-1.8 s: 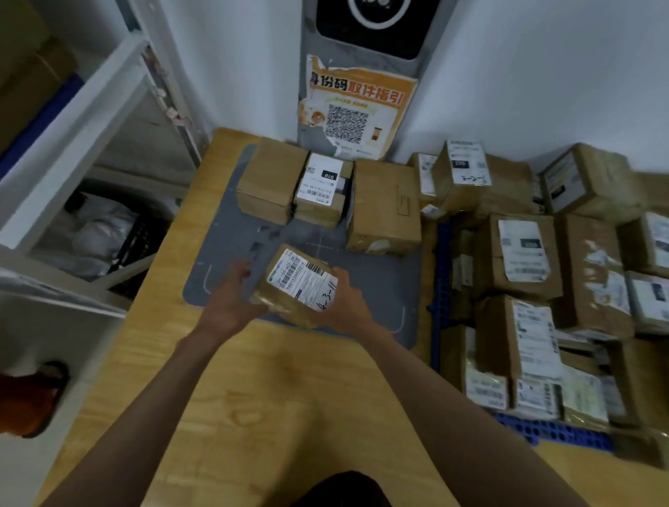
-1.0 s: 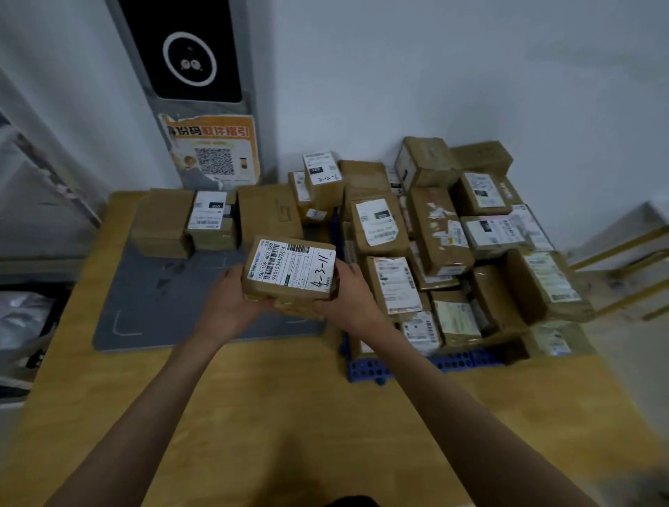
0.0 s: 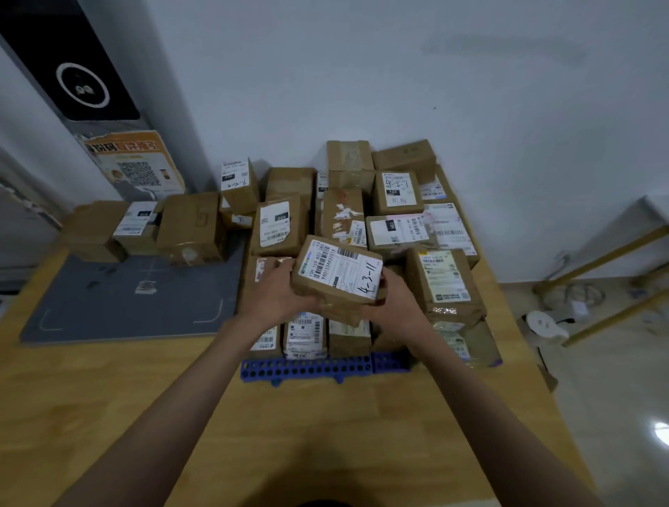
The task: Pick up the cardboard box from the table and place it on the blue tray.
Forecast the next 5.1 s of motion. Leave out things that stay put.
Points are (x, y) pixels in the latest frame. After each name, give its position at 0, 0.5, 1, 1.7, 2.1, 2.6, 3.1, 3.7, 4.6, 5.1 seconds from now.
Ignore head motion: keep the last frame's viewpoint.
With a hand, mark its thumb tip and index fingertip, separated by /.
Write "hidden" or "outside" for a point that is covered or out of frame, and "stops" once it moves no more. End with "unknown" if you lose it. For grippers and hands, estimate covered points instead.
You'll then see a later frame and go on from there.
large plain cardboard box: (191, 226) (191, 226) (191, 226) (191, 226) (191, 226) (191, 226) (191, 226) (191, 226) (183, 255) (169, 250)
left hand: (322, 300)/(307, 264) (334, 306)/(310, 277) (333, 307)/(306, 271) (312, 306)/(293, 271) (247, 327)/(239, 295) (153, 338)/(147, 307) (139, 315)/(142, 292) (161, 260)/(158, 239) (164, 285)/(158, 264) (142, 292)/(139, 265)
right hand: (355, 308)/(361, 273) (366, 310)/(371, 276) (370, 300)/(367, 278) (354, 295)/(364, 268) (283, 326)/(282, 296) (182, 329)/(186, 307) (168, 314)/(184, 296) (183, 245)/(203, 229) (184, 276)/(205, 257) (162, 281)/(193, 253)

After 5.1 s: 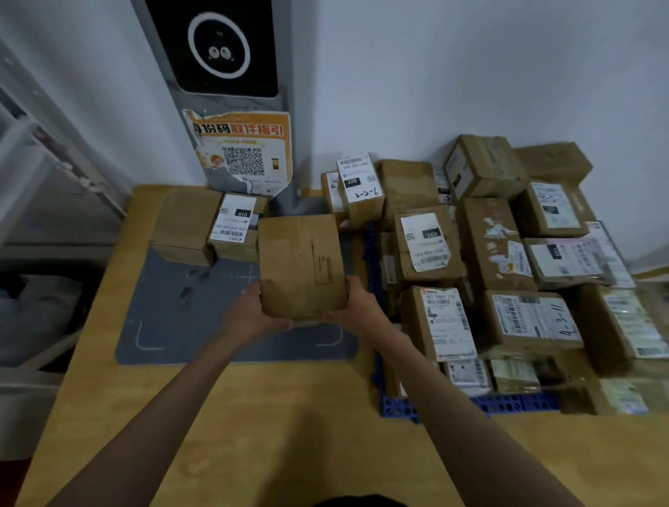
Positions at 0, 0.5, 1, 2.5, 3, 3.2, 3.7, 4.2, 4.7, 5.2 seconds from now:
large plain cardboard box: (302, 267) (352, 226) (448, 137) (427, 168) (426, 167) (426, 168) (428, 161) (430, 167) stops
left hand: (296, 326)/(273, 286) (339, 301)/(316, 247) (444, 213)/(412, 158) (422, 187)/(404, 176) (421, 189)/(399, 175) (419, 188)/(396, 174) (420, 178)/(401, 168) (341, 203)/(335, 199) (331, 215)/(343, 195) (336, 206)/(315, 152)
right hand: (321, 315)/(342, 276) (375, 296)/(400, 250) (488, 215)/(502, 166) (453, 190)/(465, 180) (453, 194)/(468, 177) (455, 192)/(463, 181) (457, 185)/(470, 166) (358, 195)/(372, 174) (335, 201)/(367, 185) (364, 215)/(369, 195)

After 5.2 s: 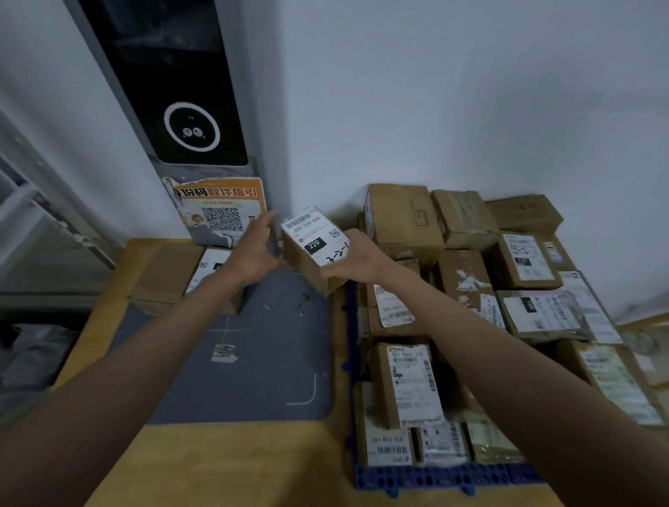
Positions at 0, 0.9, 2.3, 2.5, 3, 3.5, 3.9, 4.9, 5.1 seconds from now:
narrow cardboard box labeled 220: (316, 248) (443, 302) (563, 370) (556, 371) (564, 358) (572, 369) stops
left hand: (296, 265)/(278, 213) (429, 331)/(435, 266) (517, 412)/(512, 376) (517, 413)/(512, 377) (522, 405)/(512, 368) (396, 353)/(387, 340) (291, 348)/(285, 338) (237, 294)/(215, 278) (236, 296)/(216, 281)
right hand: (321, 274)/(329, 253) (481, 357)/(493, 288) (568, 400)/(614, 356) (558, 405)/(603, 366) (565, 385)/(617, 351) (476, 358)/(475, 311) (369, 344)/(367, 314) (301, 260)/(335, 238) (294, 268)/(330, 241)

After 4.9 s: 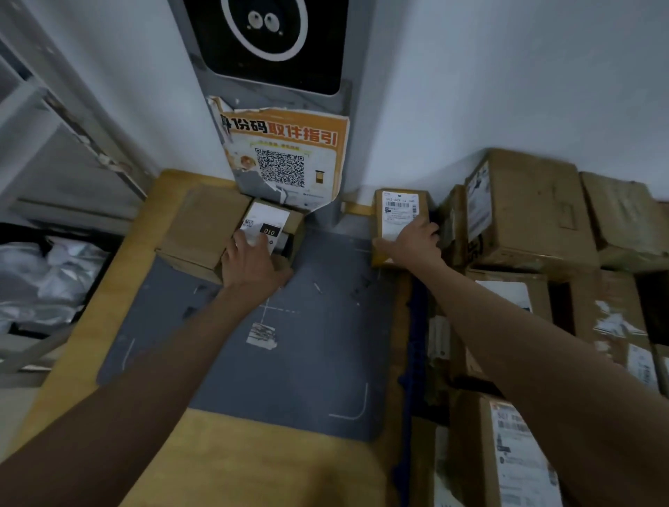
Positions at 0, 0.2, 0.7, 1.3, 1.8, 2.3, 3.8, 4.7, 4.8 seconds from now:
small yellow-taped box with white label: (401, 225) (395, 227) (355, 326) (362, 431) outside outside outside outside outside
small cardboard box labeled 010: (271, 233) (271, 236) (287, 317) (282, 418) (257, 502) outside outside outside outside
left hand: (287, 270)/(262, 243) (286, 273)/(264, 247) (319, 364)/(262, 310) (313, 487)/(257, 404) outside/(217, 497) outside outside outside outside
right hand: (374, 240)/(424, 217) (364, 248)/(416, 219) (313, 368)/(374, 325) (324, 488)/(382, 429) outside/(409, 491) outside outside outside outside

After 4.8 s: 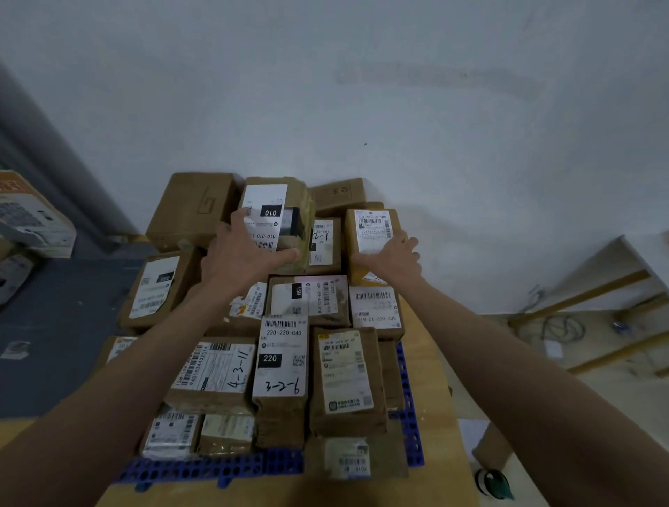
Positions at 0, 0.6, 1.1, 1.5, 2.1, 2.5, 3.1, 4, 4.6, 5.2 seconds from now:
small yellow-taped box with white label: (373, 240) (366, 234) (367, 229) stops
small cardboard box labeled 010: (275, 220) (278, 220) (362, 241) (393, 283) (384, 285) (379, 289) (381, 291) (373, 293) stops
left hand: (300, 252)/(251, 210) (305, 250)/(255, 211) (394, 277)/(338, 226) (410, 330)/(375, 266) (396, 324)/(369, 269) (380, 314)/(359, 271) (368, 321)/(360, 276) (150, 388)/(154, 350) outside outside
right hand: (351, 258)/(398, 240) (350, 246)/(392, 226) (378, 297)/(396, 247) (406, 328)/(424, 283) (399, 327)/(412, 286) (391, 327)/(397, 295) (400, 326)/(407, 299) (253, 374)/(251, 328) (52, 440)/(70, 391) outside

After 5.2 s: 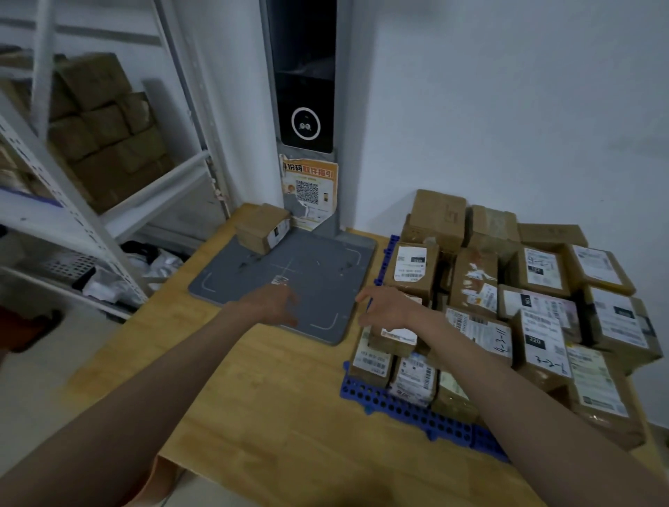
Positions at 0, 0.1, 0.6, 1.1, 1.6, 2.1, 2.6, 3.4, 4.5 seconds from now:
cardboard box labeled 122: (263, 228) (263, 228) (263, 228) (263, 228) (265, 225) (273, 242) (282, 266) (282, 269) (341, 264)
left hand: (297, 322)/(296, 303) (293, 319)/(291, 298) (256, 277)/(257, 265) (237, 247)/(237, 237) (248, 240)/(243, 219) (257, 256)/(254, 236) (273, 281)/(267, 263) (260, 281)/(265, 264) (315, 295)/(317, 264)
right hand: (358, 319)/(356, 300) (351, 317)/(349, 298) (293, 274)/(297, 263) (263, 254)/(272, 254) (261, 243)/(270, 240) (269, 258)/(271, 250) (286, 278)/(289, 273) (262, 279)/(286, 267) (315, 300)/(342, 269)

